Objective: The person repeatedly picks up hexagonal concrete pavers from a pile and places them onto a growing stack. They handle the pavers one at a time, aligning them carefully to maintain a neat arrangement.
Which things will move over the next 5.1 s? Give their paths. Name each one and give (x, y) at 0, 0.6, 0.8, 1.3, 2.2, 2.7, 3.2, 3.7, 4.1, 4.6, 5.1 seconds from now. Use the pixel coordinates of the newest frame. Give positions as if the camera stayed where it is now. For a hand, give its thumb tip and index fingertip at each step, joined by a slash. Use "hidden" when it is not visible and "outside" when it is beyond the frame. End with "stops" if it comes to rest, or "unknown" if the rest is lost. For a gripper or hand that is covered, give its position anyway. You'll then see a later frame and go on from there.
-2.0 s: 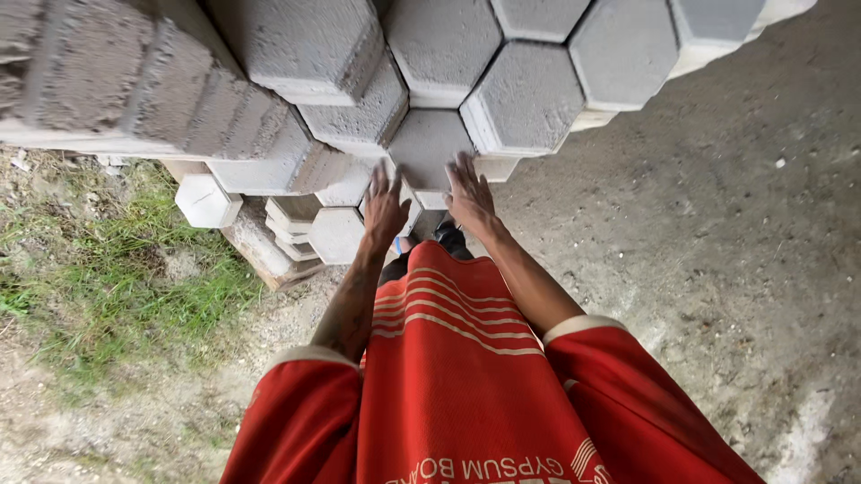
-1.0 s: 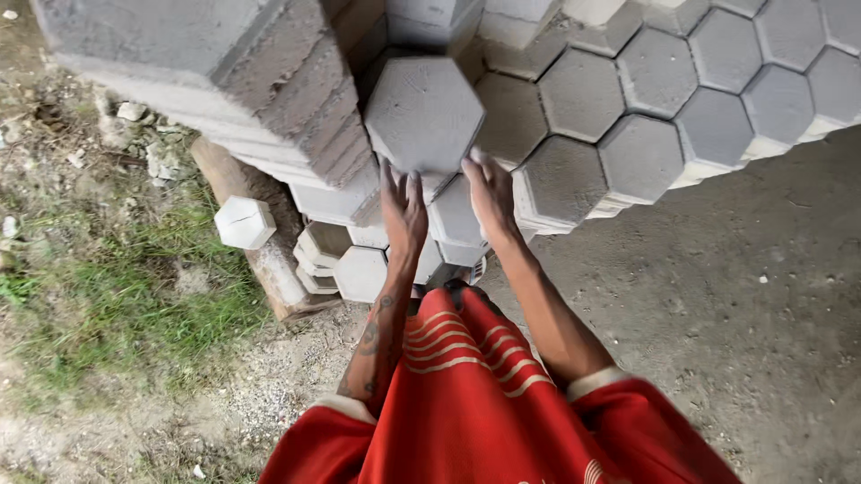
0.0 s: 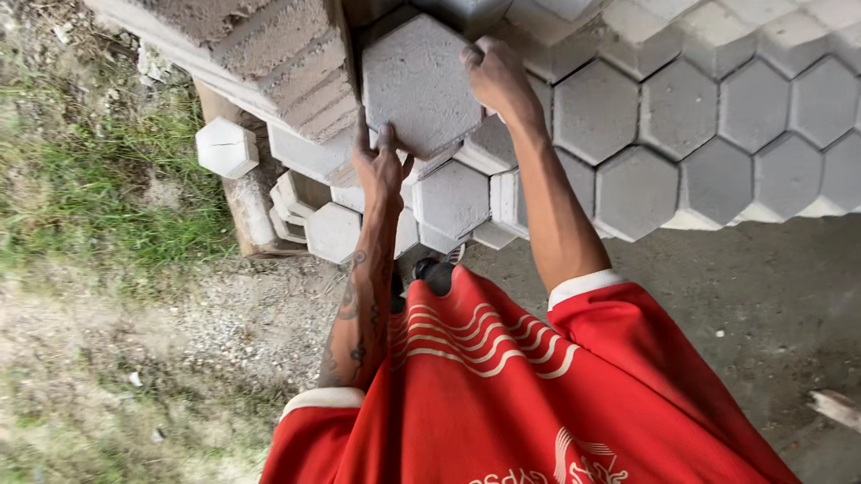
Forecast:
grey hexagonal concrete pavers: (422, 86) (458, 210) (457, 245) (460, 229) (477, 213) (441, 218) stops
grey hexagonal concrete pavers: hidden (426, 130) (426, 130) (426, 130) (426, 130) (426, 130) (394, 98) (403, 150) (417, 161) (445, 209) (476, 238)
left hand: (386, 127)/(361, 108) (412, 211)/(402, 183) (425, 233)/(421, 214) (436, 219)/(422, 197) (439, 239)/(451, 214) (381, 236)/(382, 233) (330, 214)/(337, 200) (380, 160)/(360, 139) (382, 173)/(391, 181) (420, 199)/(402, 177) (451, 209)/(438, 212)
right hand: (466, 51)/(468, 73) (496, 217)/(503, 211) (493, 252)/(497, 256) (477, 242)/(497, 239) (467, 245)/(475, 218) (475, 187)/(493, 167) (452, 89)/(473, 97) (454, 173)/(478, 161) (452, 169)/(475, 167) (466, 217)/(482, 201) (505, 249)/(507, 245)

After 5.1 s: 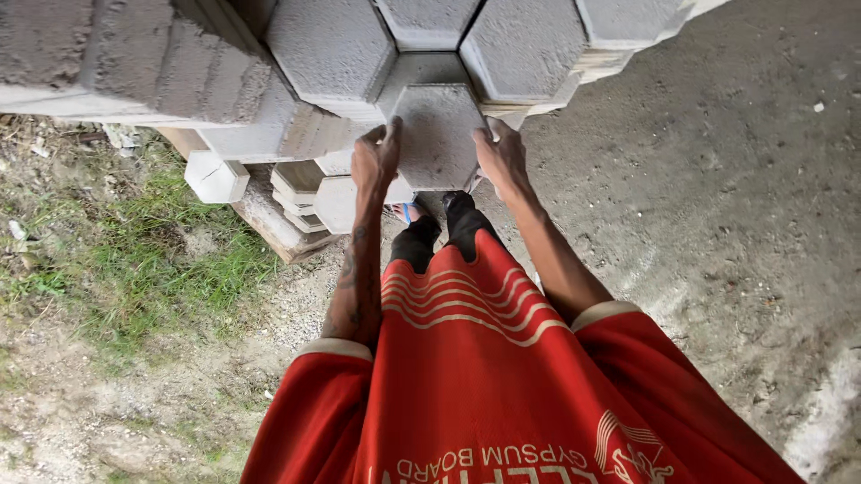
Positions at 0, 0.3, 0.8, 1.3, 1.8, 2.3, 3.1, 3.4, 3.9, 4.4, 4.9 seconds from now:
grey hexagonal concrete pavers: (437, 136) (437, 134) (427, 96) (428, 98) (405, 126) stops
left hand: (397, 118)/(392, 130) (428, 192)/(395, 140) (410, 162)/(406, 105) (409, 156)/(405, 108) (407, 224)/(390, 203) (312, 233)/(308, 215) outside outside outside outside outside
right hand: (479, 132)/(484, 125) (444, 188)/(455, 140) (450, 164)/(449, 105) (448, 161)/(449, 104) (448, 209)/(463, 166) (389, 224)/(399, 202) outside outside outside unknown

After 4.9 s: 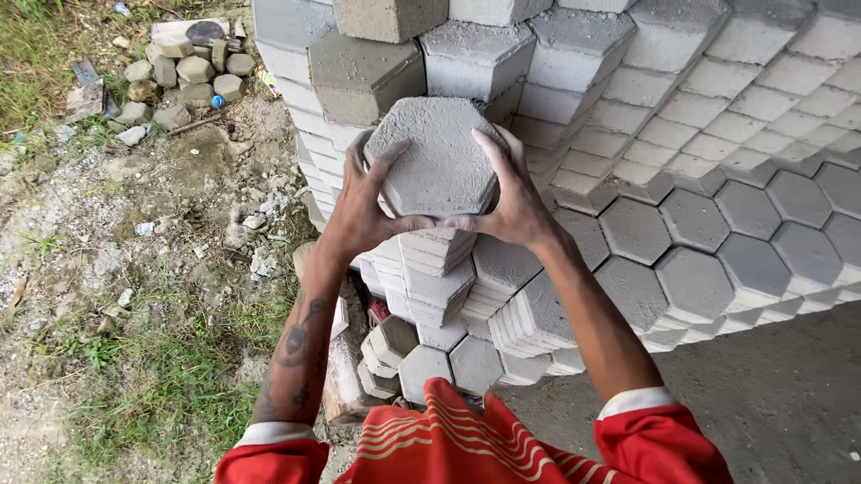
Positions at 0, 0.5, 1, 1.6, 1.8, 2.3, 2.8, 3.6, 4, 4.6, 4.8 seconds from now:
grey hexagonal concrete pavers: (433, 159) (437, 156) (435, 153) (445, 226) (474, 307) (474, 409) (472, 354) (472, 338) stops
left hand: (430, 227)/(407, 144) (434, 228)/(415, 151) (433, 224)/(407, 135) (430, 312)/(416, 222) (458, 382)/(461, 307) (470, 425)/(468, 397) (469, 377)/(470, 355) (462, 347)/(448, 336) (460, 349)/(449, 336) (446, 385)/(443, 382) (439, 390)/(436, 386)
right hand: (449, 225)/(477, 132) (453, 226)/(475, 133) (449, 226)/(469, 130) (451, 313)/(482, 218) (479, 389)/(520, 302) (479, 429)/(489, 405) (471, 380)/(487, 349) (481, 352)/(497, 353) (483, 357)/(497, 354) (483, 380)/(485, 384) (493, 388)/(494, 386)

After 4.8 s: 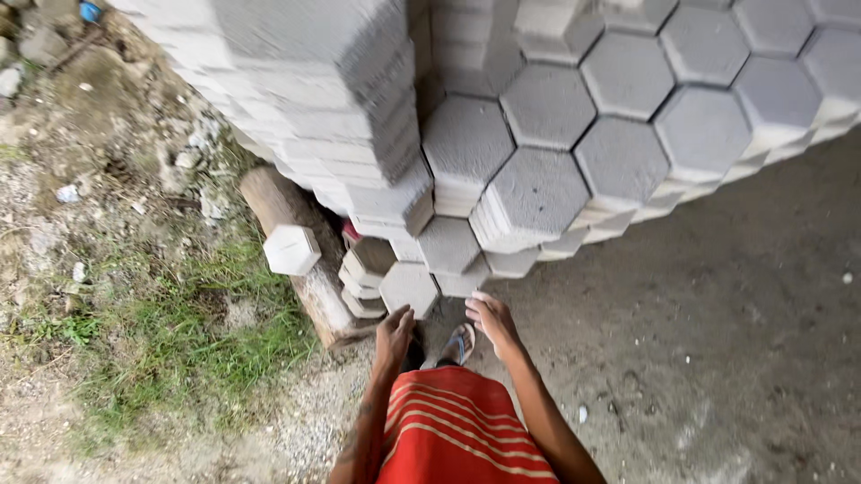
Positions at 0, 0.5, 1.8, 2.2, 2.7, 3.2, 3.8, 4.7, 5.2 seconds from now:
grey hexagonal concrete pavers: (303, 27) (303, 27) (255, 41) (281, 47) (267, 51) (286, 74) (320, 162) (450, 268) (447, 242)
left hand: (412, 312)/(411, 307) (292, 168)/(252, 128) (209, 79)/(168, 53) (211, 85)/(196, 35) (197, 88)/(169, 44) (237, 127)/(181, 61) (235, 186)/(274, 174) (415, 269)/(418, 280) (435, 263)/(425, 241)
right hand: (471, 300)/(474, 295) (405, 142)/(424, 129) outside/(343, 32) (341, 29)/(387, 40) (330, 64)/(384, 33) (341, 108)/(389, 63) (405, 186)/(422, 173) (483, 261)/(483, 267) (448, 274)/(463, 248)

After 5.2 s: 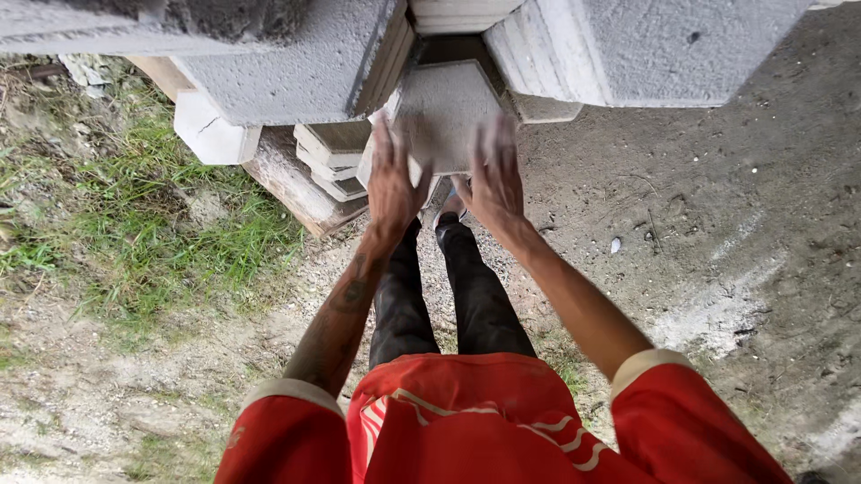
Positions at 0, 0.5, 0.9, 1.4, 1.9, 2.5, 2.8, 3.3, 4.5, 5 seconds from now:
grey hexagonal concrete pavers: (445, 117) (450, 101) (451, 87) stops
left hand: (428, 157)/(404, 120) (433, 163)/(436, 128) (428, 146)/(436, 111) (433, 263)/(425, 256) unknown
right hand: (453, 171)/(476, 122) (468, 152)/(455, 118) (487, 145)/(461, 99) (491, 245)/(497, 217) unknown

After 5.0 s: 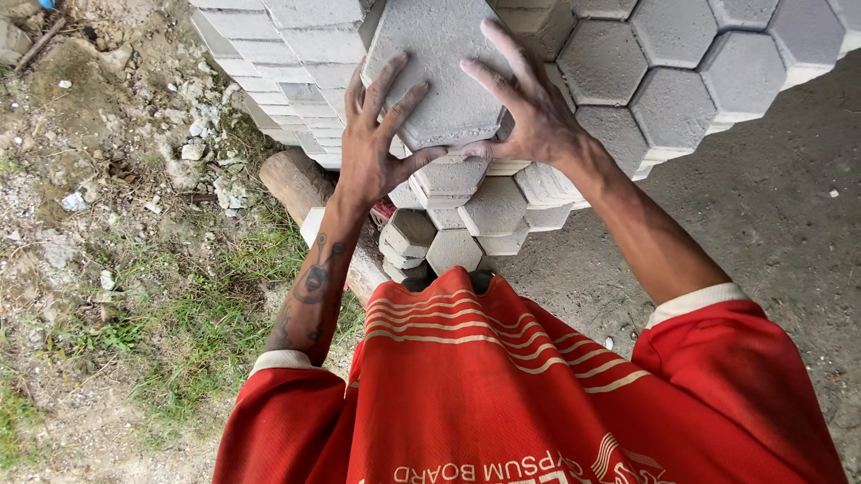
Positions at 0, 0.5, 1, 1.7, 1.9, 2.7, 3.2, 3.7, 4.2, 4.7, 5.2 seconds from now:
grey hexagonal concrete pavers: (437, 73) (439, 71) (502, 161) (519, 301) (517, 266) (507, 226) (505, 200) (506, 200) (500, 206) stops
left hand: (448, 152)/(426, 82) (452, 152)/(430, 75) (513, 247)/(496, 180) (520, 325)/(510, 294) (521, 292)/(514, 260) (503, 255)/(508, 236) (502, 231)/(504, 207) (505, 230)/(505, 209) (491, 258)/(482, 233) (423, 170)/(400, 144) (410, 121)/(382, 89)
right hand: (460, 155)/(463, 62) (462, 152)/(468, 65) (522, 248)/(536, 172) (532, 330)/(528, 294) (530, 295)/(528, 260) (516, 259)/(514, 237) (514, 237)/(512, 211) (518, 233)/(513, 210) (515, 248)/(521, 233) (526, 81)/(537, 61) (489, 167)/(520, 113)

